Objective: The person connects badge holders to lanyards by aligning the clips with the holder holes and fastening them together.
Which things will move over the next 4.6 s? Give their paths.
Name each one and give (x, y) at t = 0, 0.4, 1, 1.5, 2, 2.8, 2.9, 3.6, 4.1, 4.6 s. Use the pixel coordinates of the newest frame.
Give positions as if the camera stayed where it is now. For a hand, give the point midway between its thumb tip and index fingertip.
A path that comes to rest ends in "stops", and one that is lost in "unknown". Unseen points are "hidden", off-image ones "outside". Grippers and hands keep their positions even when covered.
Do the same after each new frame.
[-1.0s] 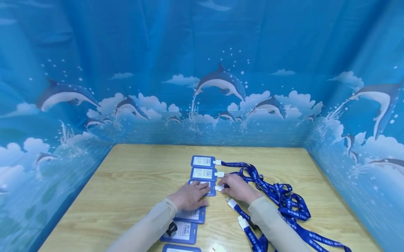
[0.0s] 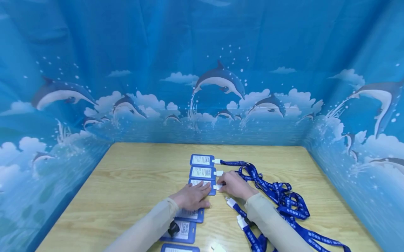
blue lanyard with white clip: (243, 213) (243, 213) (243, 213) (247, 211) (248, 208) stops
right hand: (217, 189) (217, 187) (225, 187) (228, 201) (228, 194) (230, 193) (230, 193) (230, 194) stops

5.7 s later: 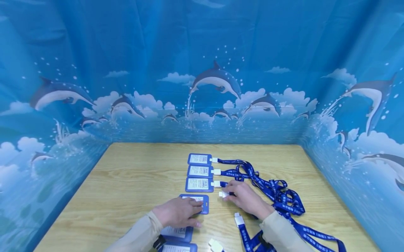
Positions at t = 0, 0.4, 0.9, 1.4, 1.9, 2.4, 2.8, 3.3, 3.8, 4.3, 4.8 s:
right hand: (222, 196) (221, 196) (221, 196) (220, 197) (218, 198) (218, 199) (218, 199) (217, 200) stops

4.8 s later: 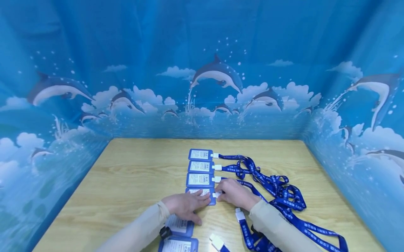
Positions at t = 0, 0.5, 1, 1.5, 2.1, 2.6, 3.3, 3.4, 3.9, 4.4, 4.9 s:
blue badge holder: (177, 225) (177, 225) (177, 225) (177, 225) (177, 224) (177, 224) (182, 221) (182, 220) (185, 217) (188, 216) (188, 216)
blue lanyard with white clip: (247, 232) (247, 232) (247, 232) (251, 230) (253, 220) (254, 219) stops
left hand: (208, 212) (209, 205) (210, 203) (208, 206) (197, 219) (187, 231) (191, 232) (191, 232) (193, 230) (196, 228) (197, 226)
right hand: (215, 196) (215, 192) (230, 191) (234, 216) (236, 212) (236, 210) stops

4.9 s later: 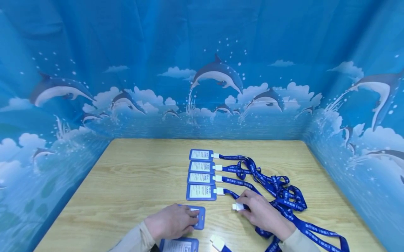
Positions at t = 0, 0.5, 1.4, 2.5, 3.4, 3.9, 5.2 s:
blue badge holder: (189, 216) (190, 216) (195, 215) (197, 212) (199, 211) hidden (201, 210)
blue lanyard with white clip: (256, 217) (255, 217) (253, 217) (247, 218) (243, 217) (242, 216) (241, 214)
left hand: (198, 227) (199, 226) (202, 227) (204, 225) (207, 225) unknown
right hand: (237, 208) (236, 208) (233, 210) (223, 213) (218, 213) (217, 213) (226, 205)

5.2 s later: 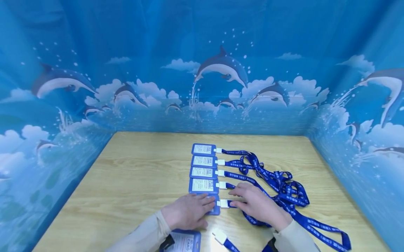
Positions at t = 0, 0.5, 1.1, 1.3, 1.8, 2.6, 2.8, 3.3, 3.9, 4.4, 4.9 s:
blue badge holder: (181, 243) (181, 243) (181, 244) (181, 244) (183, 242) (190, 236) (192, 235) (193, 235) (194, 233) (196, 233) (197, 232)
blue lanyard with white clip: (232, 247) (231, 247) (232, 247) (233, 246) (242, 241) (245, 238) stops
left hand: (213, 216) (210, 217) (189, 241) (187, 242) (190, 239) (199, 233) (201, 230) (199, 239) stops
right hand: (228, 200) (214, 232) (216, 238) (218, 240) (220, 237) (220, 233) stops

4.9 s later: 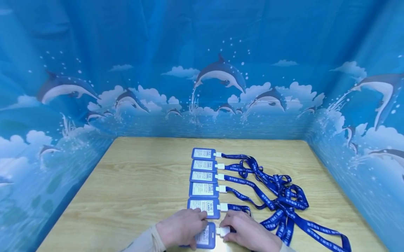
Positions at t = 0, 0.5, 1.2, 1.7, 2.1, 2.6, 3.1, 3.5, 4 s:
blue lanyard with white clip: (245, 239) (245, 240) (245, 241) (245, 241) (254, 239) (266, 236) (273, 237) stops
left hand: (201, 239) (202, 237) (204, 236) (204, 237) (209, 238) (208, 233) stops

